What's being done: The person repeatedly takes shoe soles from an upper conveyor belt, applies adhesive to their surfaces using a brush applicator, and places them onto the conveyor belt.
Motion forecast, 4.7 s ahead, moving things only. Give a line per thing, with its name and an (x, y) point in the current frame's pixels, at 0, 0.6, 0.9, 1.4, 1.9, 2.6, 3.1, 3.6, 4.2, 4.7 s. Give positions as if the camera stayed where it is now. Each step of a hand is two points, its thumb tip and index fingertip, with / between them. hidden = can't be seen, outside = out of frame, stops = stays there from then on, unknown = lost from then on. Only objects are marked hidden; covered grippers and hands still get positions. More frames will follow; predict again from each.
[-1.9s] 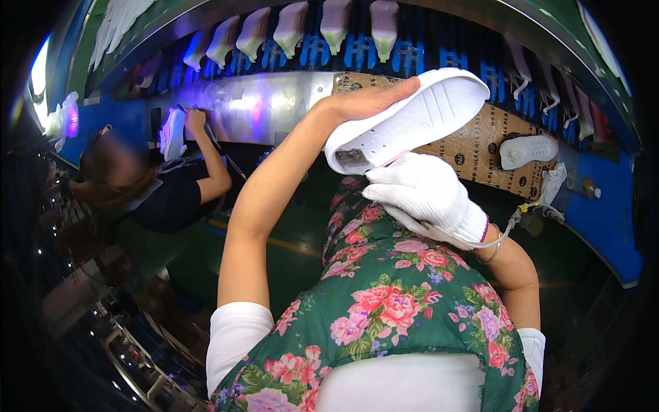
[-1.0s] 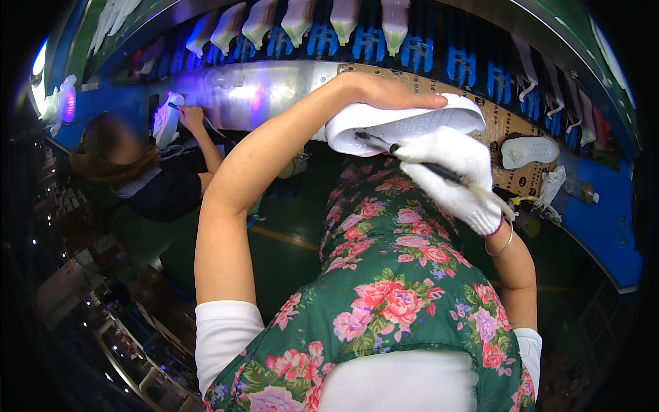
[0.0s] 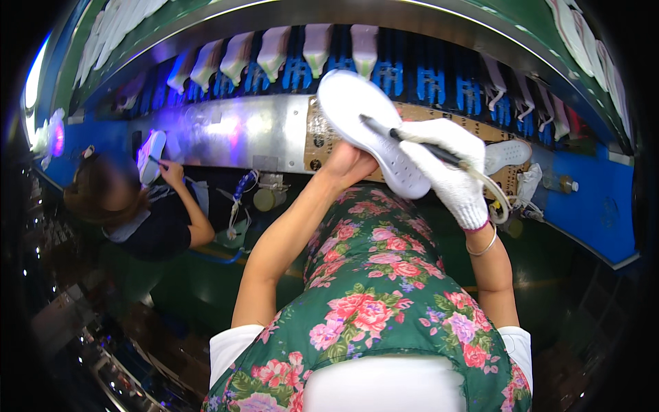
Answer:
black-handled glue brush with hose: (414, 142) (415, 163) (413, 145) (409, 143) (406, 143) (383, 181) (397, 179) (375, 209) (391, 191) (397, 189)
white shoe sole: (373, 134) (368, 131) (369, 130) (380, 129) (376, 118) (356, 103) (368, 105) (389, 101) (423, 120) (383, 95)
left hand: (368, 116)/(392, 113) (324, 142)/(372, 104) (324, 131)/(380, 108) (351, 132)/(400, 118) (336, 121)/(394, 104) (302, 114)/(373, 92) (307, 110)/(382, 93) (307, 90)/(394, 90) (344, 78)/(416, 97) (320, 76)/(392, 82)
right hand: (410, 148)/(408, 133) (408, 171)/(409, 153) (412, 160)/(418, 141) (410, 155)/(413, 132) (405, 157)/(408, 139) (384, 187)/(381, 177) (388, 196)/(389, 182) (378, 216)/(371, 207) (387, 207)/(388, 194) (392, 195)/(389, 180)

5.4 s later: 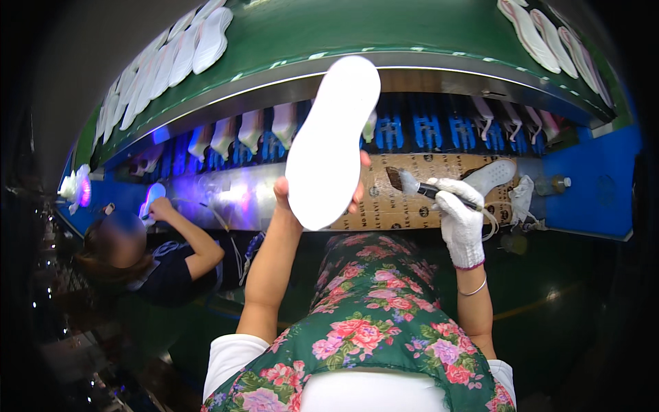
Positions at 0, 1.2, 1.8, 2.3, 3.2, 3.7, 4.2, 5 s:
black-handled glue brush with hose: (435, 193) (399, 209) (414, 197) (361, 200) (369, 172) (352, 192) (345, 233) (338, 242)
white shoe sole: (333, 142) (383, 21) stops
white shoe sole: hidden (212, 57) (215, 65) (311, 240) (351, 200) (341, 204) (323, 196) (296, 174)
left hand: (272, 173)/(353, 131) (374, 48)/(375, 41) (192, 109)/(187, 105) (276, 179)/(285, 177) (308, 193)/(380, 182) (306, 198)/(367, 187) (281, 192)/(338, 170) (261, 179)/(321, 162)
right hand: (437, 196)/(436, 183) (398, 209)/(396, 201) (417, 195)/(414, 185) (370, 205)/(363, 188) (368, 182)/(360, 166) (361, 205)/(347, 193) (352, 232)/(339, 222) (340, 252)/(329, 246)

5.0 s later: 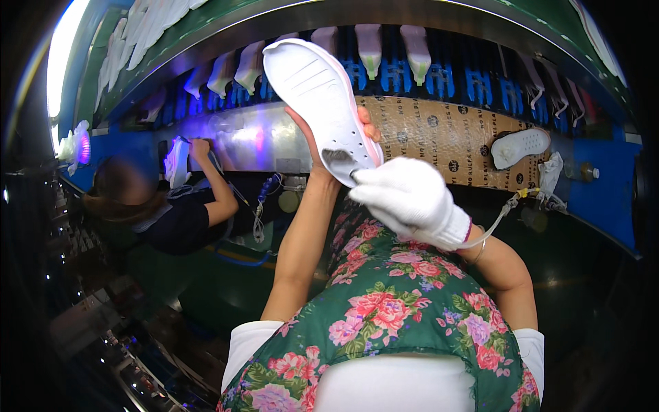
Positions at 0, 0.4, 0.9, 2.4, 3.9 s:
black-handled glue brush with hose: (369, 191) (367, 196) (366, 202) (426, 123) (418, 125)
white shoe sole: (323, 108) (342, 105) (381, 123) (381, 114) (389, 122)
left hand: (279, 113)/(352, 97) (291, 93)/(372, 91) (348, 86)/(397, 109) (374, 105)/(401, 99) (359, 125)/(399, 104)
right hand: (370, 202)/(359, 195) (373, 214)/(360, 207) (374, 214)/(360, 205) (424, 128)/(422, 113) (418, 144)/(418, 123)

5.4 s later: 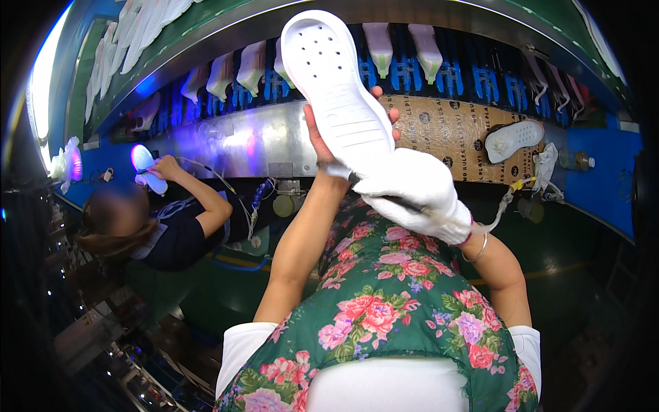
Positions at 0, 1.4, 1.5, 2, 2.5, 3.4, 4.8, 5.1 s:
black-handled glue brush with hose: (373, 188) (378, 179) (367, 197) (387, 176) (407, 145) (439, 160) (366, 155) (375, 142)
white shoe sole: (337, 95) (389, 85) (384, 84) (365, 91) (360, 108) outside stops
white shoe sole: hidden hidden hidden hidden outside outside (330, 197) (332, 173)
left hand: (301, 105)/(378, 92) (298, 75)/(388, 66) (295, 80)/(388, 71) (316, 86)/(384, 81) (306, 103)/(369, 94) outside (317, 144)/(351, 134) (302, 154)/(378, 154)
right hand: (376, 193)/(365, 184) (381, 191)/(373, 182) (371, 210)/(365, 199) (386, 177)/(381, 162) (401, 157)/(398, 137) (438, 161)/(440, 149) (367, 168)/(362, 148) (375, 151)/(373, 134)

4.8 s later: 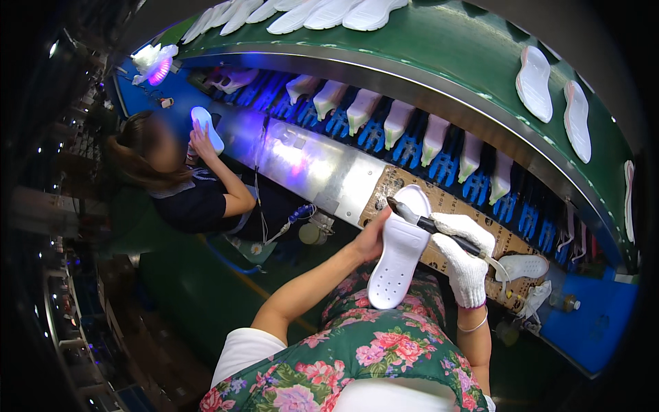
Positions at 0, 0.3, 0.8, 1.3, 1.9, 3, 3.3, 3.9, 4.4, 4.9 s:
black-handled glue brush with hose: (437, 230) (447, 224) (436, 224) (441, 212) (403, 254) (407, 260) (403, 252) (414, 249) (457, 229) (460, 229)
white shoe sole: (399, 247) (419, 231) (440, 219) (415, 200) (398, 179) (440, 181) (443, 197) (436, 210) (419, 170) (427, 222)
left hand: (387, 202)/(412, 208) (374, 203)/(431, 232) (402, 194)/(442, 198) (366, 175)/(420, 177) (347, 163)/(412, 183) (396, 146)/(440, 181) (425, 161)/(441, 185) (451, 193)/(435, 195) (397, 158)/(427, 180) (431, 208)/(444, 210)
right hand: (432, 239)/(437, 224) (444, 230)/(449, 218) (436, 232)/(438, 220) (433, 226)/(435, 212) (401, 264)/(398, 256) (401, 272)/(398, 261) (400, 261)/(396, 253) (408, 257)/(406, 249) (453, 229)/(454, 217) (461, 232)/(462, 223)

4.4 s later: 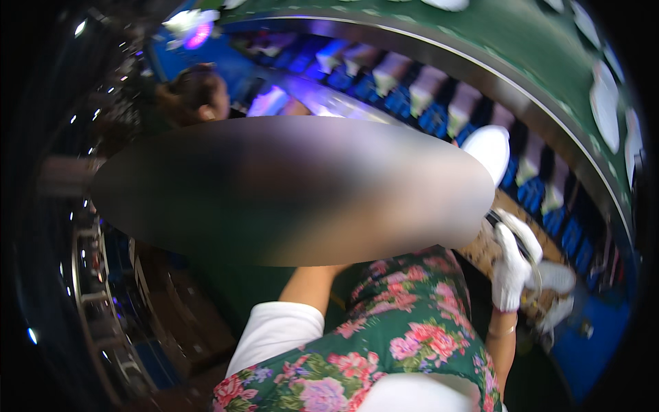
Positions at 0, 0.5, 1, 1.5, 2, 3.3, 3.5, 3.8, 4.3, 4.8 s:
black-handled glue brush with hose: (505, 229) (508, 229) (514, 237) (528, 217) (527, 226) (511, 230) (507, 224) (508, 227) (480, 248) (485, 246)
white shoe sole: (482, 160) (485, 210) (485, 192) (500, 209) (500, 207) (493, 193) (492, 188) (488, 177) (487, 173) (496, 177)
left hand: (454, 142)/(481, 171) (481, 202)/(492, 205) (456, 181)/(503, 182) (481, 200)/(513, 202) (482, 199)/(512, 207) (466, 181)/(511, 197) (462, 171)/(511, 188) (461, 161)/(511, 177) (452, 160)/(508, 192) (462, 158)/(510, 180)
right hand: (501, 229)/(503, 216) (508, 233)/(511, 224) (509, 243)/(518, 231) (512, 243)/(529, 219) (515, 246)/(530, 231) (505, 239)/(517, 224) (499, 238)/(507, 224) (499, 238)/(508, 226) (475, 258)/(480, 247) (478, 255)/(482, 244)

